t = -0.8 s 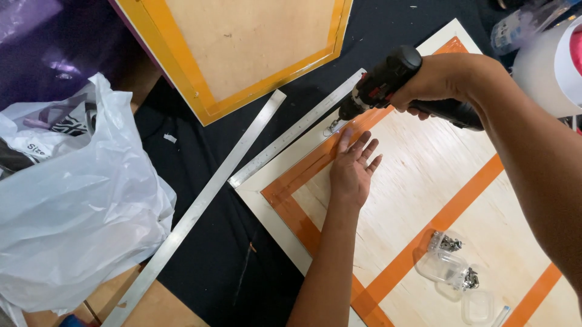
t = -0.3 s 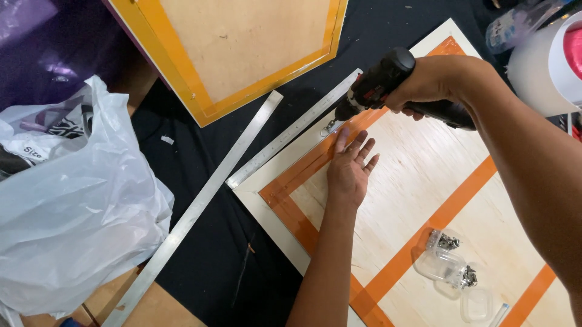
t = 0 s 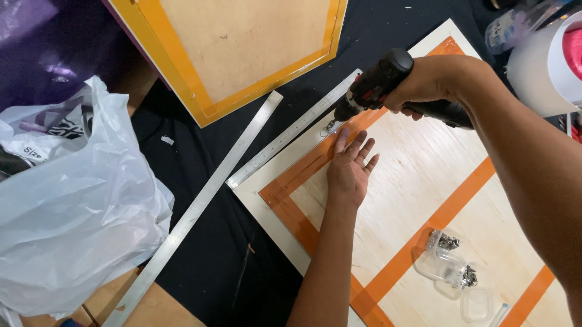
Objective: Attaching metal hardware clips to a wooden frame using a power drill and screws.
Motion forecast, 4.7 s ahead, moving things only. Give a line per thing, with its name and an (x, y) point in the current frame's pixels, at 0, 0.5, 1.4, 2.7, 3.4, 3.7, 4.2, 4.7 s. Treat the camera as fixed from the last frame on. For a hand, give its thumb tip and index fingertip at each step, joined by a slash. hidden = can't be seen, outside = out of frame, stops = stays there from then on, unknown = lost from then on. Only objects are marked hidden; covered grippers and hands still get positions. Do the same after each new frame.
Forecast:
black cordless drill: (386, 82) (382, 79) outside outside stops
clear plastic tub of screws: (436, 254) (436, 254) (481, 281) (470, 265) (474, 299) (477, 310) (453, 309) outside
clear plastic tub of metal clips: (457, 280) (457, 280) (457, 280) (457, 280) (468, 289) (474, 295) (452, 301) outside
clear square plastic lid: (476, 305) (476, 305) (476, 305) (480, 314) (471, 286) (483, 298) (465, 308) outside
left hand: (357, 142)/(348, 128) (353, 142)/(346, 127) (473, 291)/(486, 248) (454, 277)/(467, 241) (460, 321)/(487, 269) (461, 326)/(491, 288) outside/(452, 281) outside/(441, 325)
right hand: (395, 110)/(401, 116) (397, 106)/(396, 107) outside (473, 325)/(469, 314) (487, 301)/(481, 289) (492, 304)/(492, 291) (475, 320)/(466, 298) outside

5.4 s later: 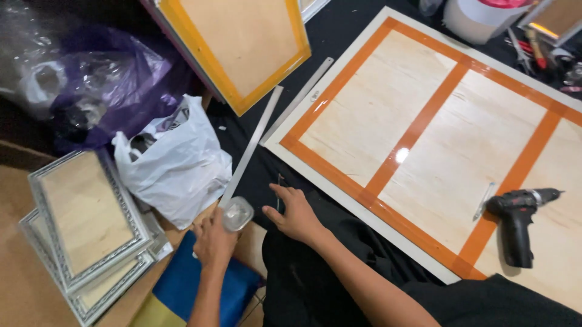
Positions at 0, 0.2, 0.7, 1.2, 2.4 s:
black cordless drill: (517, 213) (517, 213) (515, 210) (363, 158) hidden
left hand: (235, 227)/(220, 210) (245, 224)/(219, 213) (259, 222)/(217, 203) (249, 221)/(236, 208) (344, 189)/(325, 163)
right hand: (265, 208)/(270, 185) (350, 209)/(350, 196) (491, 229)/(522, 236) (371, 186)/(380, 163) (479, 212)/(484, 205)

